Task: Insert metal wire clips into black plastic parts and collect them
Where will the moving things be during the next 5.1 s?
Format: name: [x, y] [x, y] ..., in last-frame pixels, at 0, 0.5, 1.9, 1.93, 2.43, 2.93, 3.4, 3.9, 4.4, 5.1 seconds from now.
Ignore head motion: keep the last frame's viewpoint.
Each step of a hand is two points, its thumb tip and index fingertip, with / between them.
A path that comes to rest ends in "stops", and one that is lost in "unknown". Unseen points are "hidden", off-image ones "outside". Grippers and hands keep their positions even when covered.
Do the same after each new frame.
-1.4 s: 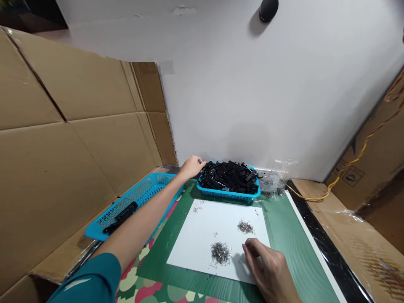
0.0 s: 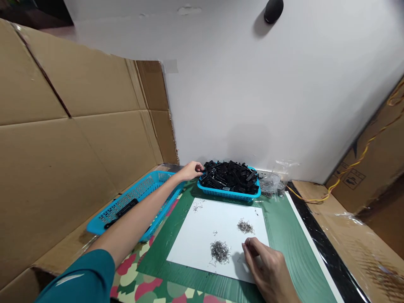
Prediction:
black plastic part: [201, 170] [202, 160] [210, 167] [210, 167] [208, 166] hidden hidden hidden hidden hidden
black plastic part: hidden hidden hidden hidden hidden hidden hidden [139, 219] [141, 222] [153, 193]
left hand: [206, 169]/[204, 168] [204, 163]/[202, 159] [214, 170]/[215, 168] [214, 170]/[215, 168] [211, 166]/[212, 166] [187, 174]/[187, 174] [150, 220]/[141, 218] [152, 215]/[147, 215] [154, 222]/[145, 220] [162, 193]/[161, 190]
right hand: [247, 246]/[245, 255] [247, 246]/[246, 255] [248, 248]/[249, 259] [248, 248]/[250, 259] [248, 249]/[249, 259] [251, 249]/[247, 254] [255, 252]/[249, 250] [255, 242]/[254, 251] [248, 259]/[248, 266] [246, 234]/[252, 243]

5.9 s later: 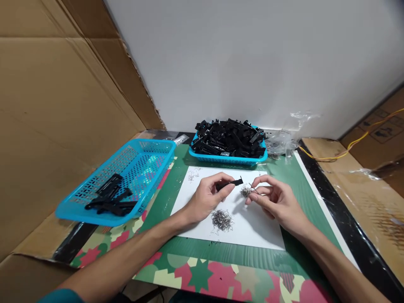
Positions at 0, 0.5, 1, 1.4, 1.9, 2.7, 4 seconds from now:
black plastic part: [230, 183] [228, 191] [231, 197] [231, 195] [235, 191] [240, 196] [244, 200]
thin metal pin tool: [257, 192] [256, 201] [257, 205] [255, 203] [260, 201] [247, 221] [251, 218]
left hand: [237, 186]/[236, 185] [239, 196]/[237, 191] [244, 202]/[242, 199] [241, 199]/[239, 197] [234, 194]/[244, 187] [236, 204]/[239, 192] [238, 212]/[246, 197]
right hand: [250, 193]/[253, 189] [245, 203]/[253, 195] [245, 204]/[247, 197] [244, 201]/[245, 204] [248, 199]/[249, 202] [248, 214]/[241, 214] [248, 211]/[241, 213]

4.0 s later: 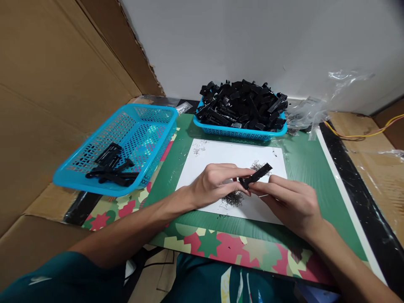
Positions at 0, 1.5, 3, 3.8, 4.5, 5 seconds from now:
black plastic part: [255, 177] [250, 190] [248, 192] [240, 159] [245, 155] [247, 161]
thin metal pin tool: [263, 195] [269, 174] [269, 177] [275, 153] [277, 155] hidden
left hand: [247, 188]/[257, 173] [255, 196]/[249, 193] [255, 197]/[252, 199] [242, 162]/[236, 160] [242, 164]/[245, 162] [250, 173]/[252, 180]
right hand: [260, 189]/[251, 190] [259, 182]/[259, 186] [259, 183]/[258, 188] [266, 157]/[263, 160] [268, 155]/[269, 158] [254, 178]/[253, 182]

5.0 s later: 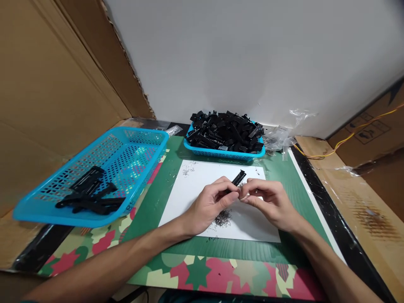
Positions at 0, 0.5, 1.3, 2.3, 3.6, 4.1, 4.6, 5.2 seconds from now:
black plastic part: [235, 182] [227, 177] [224, 175] [249, 212] [246, 209] [248, 209] [247, 207] [244, 204]
thin metal pin tool: hidden hidden hidden [267, 205] [270, 194] [270, 191] [269, 192] [280, 191]
left hand: [239, 194]/[241, 200] [236, 186]/[235, 191] [233, 188]/[230, 193] [250, 224]/[255, 216] [244, 217]/[250, 211] [245, 218]/[250, 212] [244, 214]/[252, 210] [243, 211]/[250, 203]
right hand: [242, 198]/[242, 201] [243, 193]/[234, 192] [235, 191]/[234, 194] [257, 206]/[258, 211] [269, 192]/[261, 190] [259, 193]/[261, 200] [259, 195]/[260, 201] [271, 193]/[269, 196]

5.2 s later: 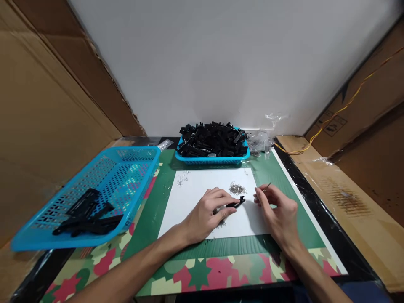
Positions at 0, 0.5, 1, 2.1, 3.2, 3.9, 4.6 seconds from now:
black plastic part: [235, 204] [212, 154] [225, 129] [233, 128] hidden hidden hidden
black plastic part: hidden hidden hidden hidden hidden [92, 215] [150, 167]
thin metal pin tool: [265, 188] hidden hidden hidden hidden hidden [252, 182]
left hand: [235, 210]/[241, 202] [219, 155]/[218, 155] [231, 130]/[233, 131] [235, 129]/[239, 131] [121, 208]/[113, 210] [108, 197]/[105, 200] [159, 180]/[154, 177]
right hand: [257, 191]/[257, 194] [247, 196]/[239, 198] [255, 185]/[250, 190] [252, 183]/[246, 186] [253, 190]/[254, 194] stops

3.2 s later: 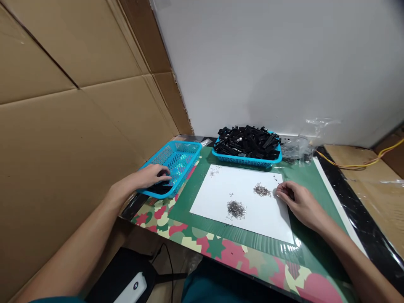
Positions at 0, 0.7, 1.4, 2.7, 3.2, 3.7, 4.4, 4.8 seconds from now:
black plastic part: hidden [159, 176] [193, 150] [257, 182] [256, 183] [261, 195] [263, 205] [263, 206]
thin metal pin tool: hidden hidden [276, 181] [268, 195] [266, 193] [285, 193] [284, 207] [282, 209]
left hand: [173, 177]/[169, 178] [168, 167]/[166, 170] [197, 161]/[194, 158] [259, 188]/[259, 194] [259, 194]/[257, 197] [259, 202]/[266, 192] [262, 213]/[264, 208] [262, 214]/[263, 210]
right hand: [277, 190]/[278, 195] [279, 189]/[278, 193] [276, 187]/[276, 191] [268, 196]/[262, 196] [262, 195]/[259, 195] [277, 192]/[280, 197] [276, 206]/[278, 212] [274, 207]/[277, 213]

